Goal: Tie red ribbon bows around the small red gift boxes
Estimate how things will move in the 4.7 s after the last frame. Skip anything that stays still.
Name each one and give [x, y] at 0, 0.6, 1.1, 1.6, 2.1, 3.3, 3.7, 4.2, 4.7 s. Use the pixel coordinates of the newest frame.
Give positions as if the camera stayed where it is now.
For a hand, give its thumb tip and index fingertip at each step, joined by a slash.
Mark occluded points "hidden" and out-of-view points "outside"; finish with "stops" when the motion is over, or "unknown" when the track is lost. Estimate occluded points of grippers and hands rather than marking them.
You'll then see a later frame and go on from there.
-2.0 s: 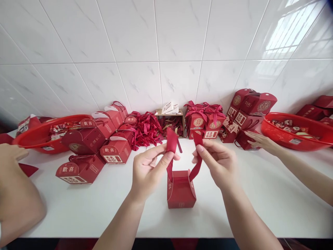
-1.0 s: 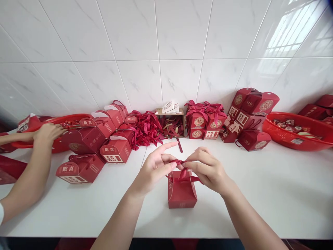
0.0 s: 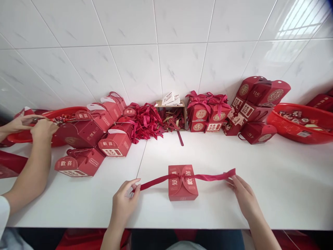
small red gift box: [182, 183] [181, 183] [181, 183] [182, 184] [183, 184] [178, 188] stops
left hand: [139, 186]/[142, 182] [173, 174]/[169, 169] [173, 176]/[171, 171] [174, 177]/[165, 185] [172, 176]/[167, 171] [168, 170]/[166, 173] [171, 182]/[158, 194] [186, 171]/[188, 173] [173, 177]/[172, 180]
right hand: [233, 174]/[226, 175] [189, 182]/[187, 168] [186, 187]/[186, 165] [191, 183]/[193, 163] [202, 179]/[209, 190] [182, 180]/[180, 185] [181, 179]/[178, 179] [179, 186]/[177, 191] [180, 173]/[184, 178]

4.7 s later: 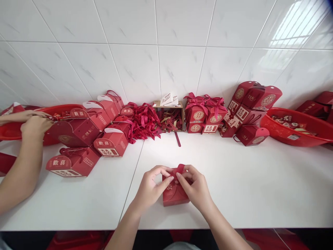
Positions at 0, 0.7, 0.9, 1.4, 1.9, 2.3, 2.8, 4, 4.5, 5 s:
red satin ribbon: [176, 173] [176, 175] [175, 177] [177, 173] [179, 183] [181, 183] [180, 183] [178, 190] stops
left hand: [171, 177]/[170, 180] [169, 179]/[171, 182] [168, 179]/[170, 182] [174, 176]/[173, 174] [173, 179]/[177, 181] [174, 179]/[177, 180] [174, 179]/[177, 180] [165, 178]/[174, 172] [169, 176]/[176, 178] [169, 178]/[173, 174]
right hand: [177, 173]/[181, 178] [180, 177]/[175, 176] [179, 179]/[174, 180] [178, 176]/[176, 186] [188, 191]/[178, 183] [191, 185]/[187, 186] [184, 181]/[179, 175] [180, 189]/[170, 193] [180, 189]/[168, 190] [180, 191]/[167, 191]

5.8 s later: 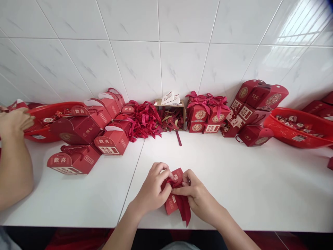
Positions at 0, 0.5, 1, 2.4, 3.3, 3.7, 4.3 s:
red satin ribbon: [178, 193] [176, 187] [175, 186] [180, 185] [178, 185] [178, 183] [178, 186]
left hand: [166, 183]/[172, 184] [168, 191]/[164, 189] [171, 189]/[169, 188] [175, 185]/[162, 190] [176, 184]/[163, 191] [177, 184]/[169, 189] [177, 186]/[172, 190]
right hand: [184, 190]/[166, 194] [186, 183]/[184, 185] [186, 182]/[184, 183] [186, 175]/[184, 180] [188, 170]/[189, 178] [189, 182]/[186, 170] [184, 188]/[180, 186]

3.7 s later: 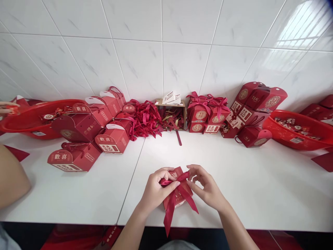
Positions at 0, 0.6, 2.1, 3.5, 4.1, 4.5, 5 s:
small red gift box: [177, 190] [176, 192] [175, 197] [199, 133] stops
red satin ribbon: [178, 182] [178, 185] [173, 187] [200, 125] stops
small red gift box: [113, 138] [113, 138] [113, 138] [113, 137] [115, 139] [140, 165] [148, 173]
left hand: [177, 182]/[170, 187] [177, 185]/[172, 188] [175, 172]/[172, 185] [125, 148]/[101, 139] [117, 140]/[113, 136] [136, 169]/[139, 163] [146, 176]/[150, 170]
right hand: [189, 181]/[187, 169] [184, 187]/[180, 184] [177, 191]/[176, 196] [190, 153]/[187, 152] [185, 150]/[180, 145] [159, 142]/[160, 136] [158, 143]/[159, 137]

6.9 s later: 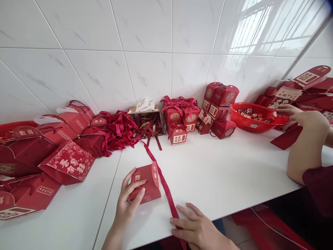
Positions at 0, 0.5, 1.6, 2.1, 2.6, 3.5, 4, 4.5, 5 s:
small red gift box: [146, 183] [146, 188] [159, 207] [164, 207] [163, 210] [161, 209] [164, 213] [162, 206] [165, 207]
red satin ribbon: [168, 192] [170, 203] hidden [183, 239] [182, 232] [176, 232] [179, 236] [181, 195] [181, 202]
left hand: [142, 188]/[146, 183] [142, 190]/[136, 172] [153, 211]/[159, 195] [164, 204]/[171, 196] [159, 198]/[166, 199] [142, 203]/[139, 194] [147, 211]/[140, 198] [132, 202]/[130, 213] [149, 195]/[149, 202]
right hand: [188, 233]/[173, 229] [188, 224]/[181, 223] unknown

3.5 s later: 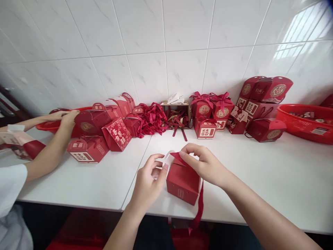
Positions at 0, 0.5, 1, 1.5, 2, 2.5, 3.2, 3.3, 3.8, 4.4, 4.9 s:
small red gift box: [183, 180] [186, 184] [183, 183] [187, 182] [189, 184] [190, 183] [191, 183] [191, 183] [191, 183] [191, 183] [194, 187]
red satin ribbon: [201, 192] [202, 203] [204, 178] [205, 176] [200, 177] [197, 175] [194, 171] [194, 170] [193, 169] [190, 167] [196, 169]
left hand: [168, 165]/[165, 159] [172, 171]/[167, 161] [157, 170]/[155, 178] [175, 161]/[173, 169] [183, 171]/[171, 178] [173, 173]/[169, 180] [159, 166]/[166, 168] [158, 166]/[160, 169] [152, 166]/[151, 168] [141, 164]/[141, 165] [157, 113]/[160, 112]
right hand: [179, 151]/[183, 165] [175, 157]/[177, 167] [202, 146]/[202, 146] [205, 186]/[211, 194] [199, 179]/[195, 176] [211, 172]/[210, 169] [230, 163]/[221, 167] [229, 164]/[226, 167] [236, 168]/[240, 173] [240, 166]/[242, 165] [256, 120]/[254, 122]

